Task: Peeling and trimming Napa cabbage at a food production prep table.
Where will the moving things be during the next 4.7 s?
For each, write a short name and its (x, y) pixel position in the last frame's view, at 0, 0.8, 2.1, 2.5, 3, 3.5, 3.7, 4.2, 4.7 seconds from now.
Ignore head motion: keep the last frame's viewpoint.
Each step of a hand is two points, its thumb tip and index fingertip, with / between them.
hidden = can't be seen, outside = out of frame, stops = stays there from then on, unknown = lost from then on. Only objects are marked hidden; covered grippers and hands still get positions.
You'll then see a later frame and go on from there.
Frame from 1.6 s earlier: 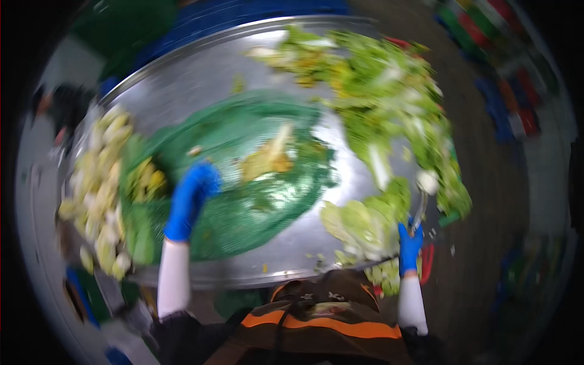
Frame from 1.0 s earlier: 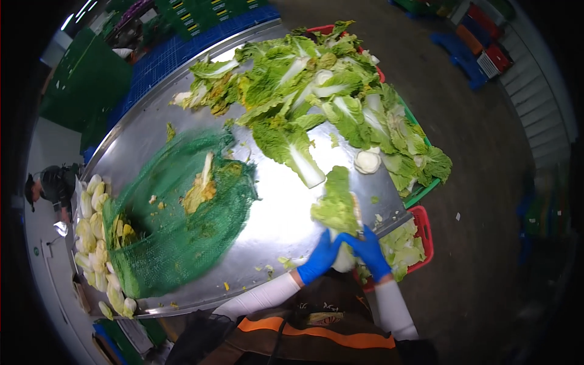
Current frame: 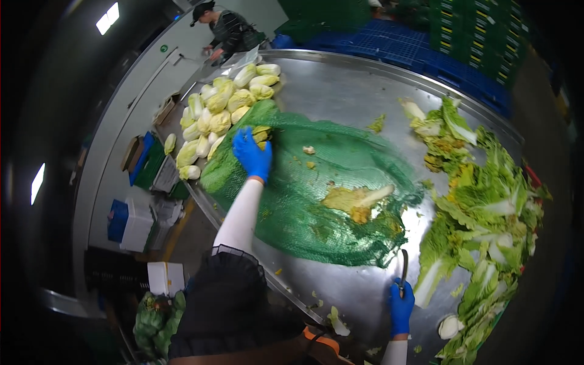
curved knife: (403, 272) (425, 293) (266, 306) (359, 264) (330, 233) (385, 292) (408, 316) (404, 334) (405, 335)
green mesh sack of cabbages: (310, 187) (292, 188) (317, 213) (325, 208) (342, 181) stops
large Napa cabbage: (255, 137) (274, 186) (315, 202) (303, 215) (303, 210) (343, 290) (354, 311) (373, 308) (394, 296)
left hand: (266, 142)/(248, 128) (243, 182)/(247, 183) (281, 226)/(285, 211) (250, 208)/(247, 204) (292, 216)/(282, 198) (297, 296)/(306, 269) (317, 269)/(326, 267) (395, 311)/(405, 294) (416, 312)/(430, 275)
right hand: (394, 287)/(396, 282) (407, 297)/(406, 295) (276, 314)/(278, 303) (339, 273)/(341, 266) (317, 229)/(320, 229) (357, 298)/(355, 289) (391, 311)/(393, 305) (400, 330)/(402, 318) (393, 329)/(399, 327)

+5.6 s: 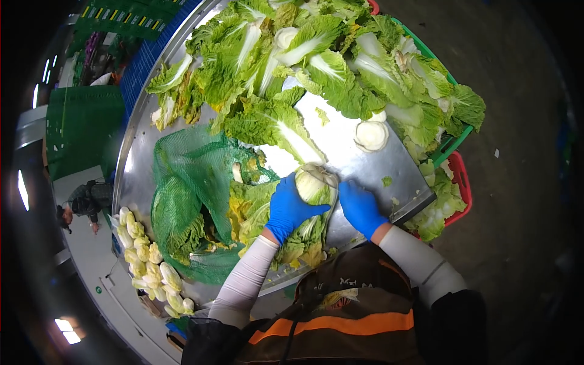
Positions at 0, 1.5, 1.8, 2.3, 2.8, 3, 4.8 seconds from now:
curved knife: (328, 174) hidden (298, 148) (303, 171) hidden hidden (282, 186)
large Napa cabbage: (306, 205) (269, 198) (286, 185) (289, 195) (263, 212) (267, 200) (282, 212)
cabbage root end: hidden (268, 70) (255, 104) stops
bunch of outer cabbage leaves: hidden hidden (234, 147) (234, 147) (296, 217) (298, 219) (240, 83)
left hand: (326, 207)/(295, 174) (231, 205)/(236, 186) (280, 217)/(242, 181) (258, 200)/(257, 191) (264, 235)/(240, 210) (262, 228)/(239, 197) (264, 227)/(278, 203)
right hand: (347, 195)/(346, 193) (275, 95)/(284, 87) (301, 179)/(304, 151) (293, 204)/(300, 174) (310, 215)/(315, 187) (314, 214)/(317, 182) (294, 232)/(286, 193)

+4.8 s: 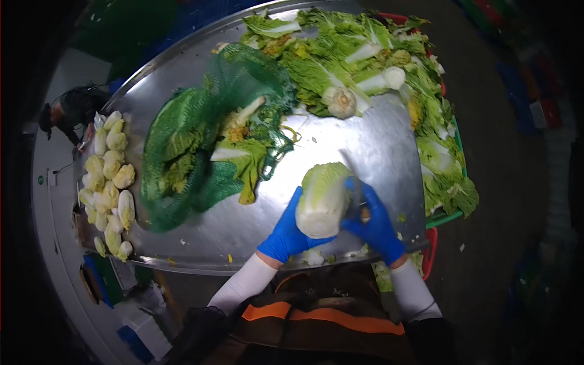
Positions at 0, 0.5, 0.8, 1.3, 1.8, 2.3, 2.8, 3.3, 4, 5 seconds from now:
curved knife: (353, 178) (361, 204) (364, 214) (353, 222) (383, 208) (345, 199) (358, 212) (336, 208) (362, 206) (393, 212)
large Napa cabbage: (324, 201) (339, 222) (338, 205) (330, 199) (318, 195) (310, 208) (320, 211) (321, 214) (332, 212) (367, 208)
pale green cabbage leaf: hidden hidden hidden hidden (370, 208) (330, 181) stops
left hand: (322, 204)/(335, 190) (321, 228)/(334, 223) (327, 238)/(323, 202) (328, 232)/(312, 192) (292, 213)/(309, 205) (306, 234)/(296, 221) (329, 232)/(321, 191) (328, 229)/(322, 192) (314, 226)/(343, 216) (356, 227)/(348, 208)
right hand: (340, 221)/(351, 185) (339, 246)/(352, 225) (344, 232)/(353, 226) (341, 222)/(345, 217) (364, 220)/(376, 212) (338, 206)/(336, 202) (354, 226)/(358, 225) (343, 230)/(345, 229) (347, 228)/(352, 216) (368, 231)/(379, 221)

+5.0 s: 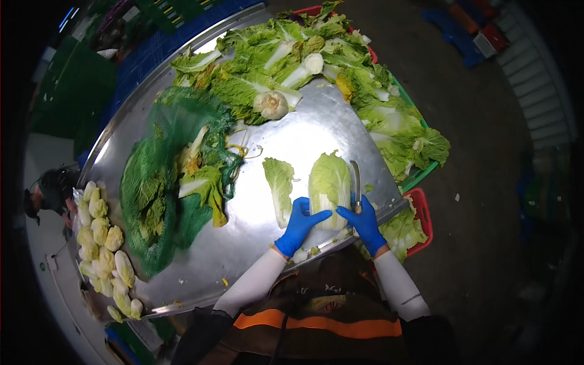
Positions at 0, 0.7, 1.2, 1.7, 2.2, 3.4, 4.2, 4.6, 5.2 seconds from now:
curved knife: (357, 184) (319, 189) (347, 183) (324, 201) (360, 175) (324, 206) (320, 208) (343, 211) (327, 217)
large Napa cabbage: (329, 190) (286, 195) (285, 199) (288, 206) (285, 213) (292, 206) (290, 207) (287, 212) (294, 206)
pale green cabbage leaf: hidden hidden hidden hidden hidden hidden hidden (327, 176) (337, 158)
left hand: (325, 211)/(313, 197) (296, 217)/(281, 201) (270, 214)/(286, 206) (282, 224)/(287, 208) (258, 219)/(290, 212) (279, 221)/(281, 205) (287, 221)/(285, 211) (281, 217)/(290, 215) (295, 229)/(282, 213)
right hand: (338, 210)/(347, 198) (305, 218)/(311, 205) (326, 202)/(334, 193) (305, 223)/(316, 215) (347, 189)/(347, 190) (306, 225)/(312, 218) (306, 221)/(312, 211) (332, 196)/(332, 197) (312, 223)/(316, 223)

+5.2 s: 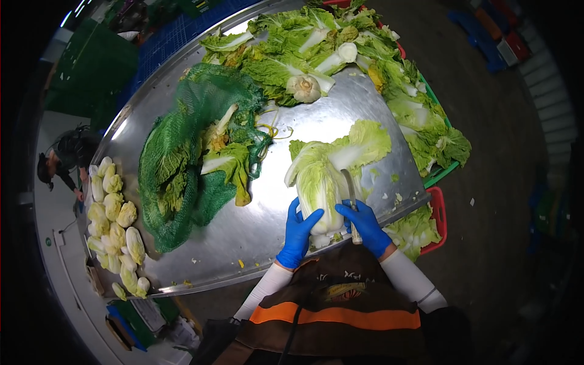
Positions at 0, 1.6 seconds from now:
right hand: (337, 207)/(340, 208) (330, 219)/(332, 206)

